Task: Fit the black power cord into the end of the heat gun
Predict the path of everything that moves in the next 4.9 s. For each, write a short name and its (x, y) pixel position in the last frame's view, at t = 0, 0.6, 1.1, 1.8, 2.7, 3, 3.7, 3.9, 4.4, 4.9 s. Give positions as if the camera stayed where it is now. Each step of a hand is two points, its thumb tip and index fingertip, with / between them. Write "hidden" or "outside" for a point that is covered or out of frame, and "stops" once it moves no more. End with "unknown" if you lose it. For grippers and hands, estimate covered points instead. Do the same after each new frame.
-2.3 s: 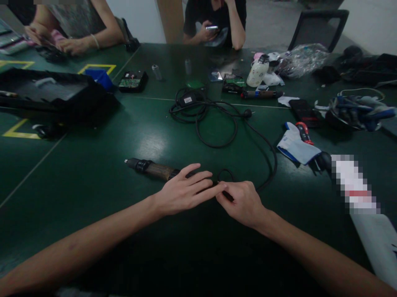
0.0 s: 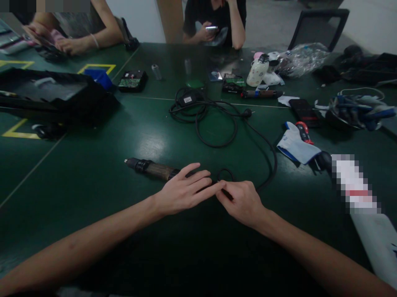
black and brown heat gun: (170, 173) (170, 173) (170, 173) (170, 174) (123, 158) (79, 159) (70, 161) (80, 165) (152, 171) (153, 171)
black power cord: (236, 130) (236, 130) (236, 130) (236, 131) (237, 132) (213, 129) (214, 131) (232, 136) (240, 129) (240, 129)
left hand: (206, 188)/(222, 183) (205, 190)/(223, 185) (205, 189)/(223, 185) (205, 191)/(222, 187) (169, 141)/(174, 130) (123, 126)/(123, 117) (147, 134)/(141, 139) (180, 155)/(175, 158) (217, 223)/(214, 218) (196, 204)/(191, 199)
right hand: (217, 189)/(221, 195) (217, 189)/(220, 195) (218, 190)/(221, 196) (217, 190)/(221, 196) (224, 185)/(215, 173) (225, 185)/(215, 177) (223, 186)/(214, 181) (223, 186)/(213, 181) (227, 191)/(217, 195) (211, 203)/(209, 199)

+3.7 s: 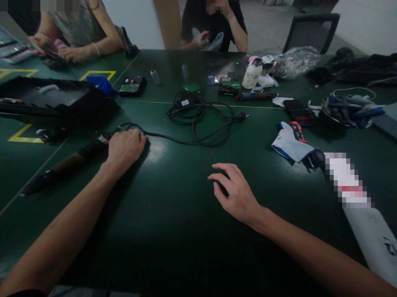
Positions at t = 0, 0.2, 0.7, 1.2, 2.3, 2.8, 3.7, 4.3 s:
black and brown heat gun: (73, 163) (83, 165) (151, 170) (151, 170) (159, 169) (160, 172) (161, 167) (160, 167)
black power cord: (210, 132) (226, 136) (232, 129) (233, 129) (232, 130) (231, 128) stops
left hand: (146, 136)/(140, 141) (177, 155)/(173, 158) (213, 219)/(210, 214) (192, 201)/(187, 197) (196, 181)/(195, 175) (204, 190)/(205, 178) (197, 192)/(205, 189) (199, 179)/(202, 175)
right hand: (218, 183)/(209, 178) (217, 183)/(208, 179) (221, 188)/(212, 191) (206, 199)/(205, 196) (209, 187)/(210, 184) (209, 187)/(210, 184) (209, 189)/(207, 178) (211, 181)/(208, 176)

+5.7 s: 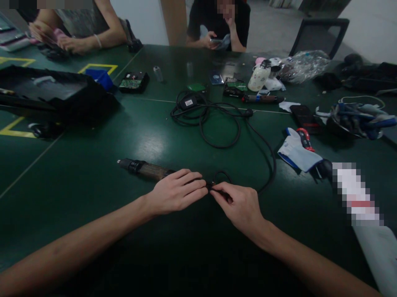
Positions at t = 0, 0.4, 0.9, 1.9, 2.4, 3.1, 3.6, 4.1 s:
left hand: (199, 192)/(206, 190) (200, 193)/(206, 190) (200, 192)/(208, 186) (200, 194)/(213, 189) (201, 192)/(215, 187) (200, 192)/(215, 186) (200, 192)/(215, 186) (200, 194)/(216, 191)

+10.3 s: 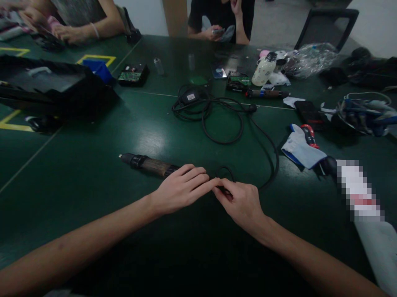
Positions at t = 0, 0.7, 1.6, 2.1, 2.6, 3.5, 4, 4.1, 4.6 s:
left hand: (205, 188)/(219, 179) (203, 186)/(218, 178) (203, 188)/(220, 181) (204, 188)/(216, 180) (205, 187)/(209, 181) stops

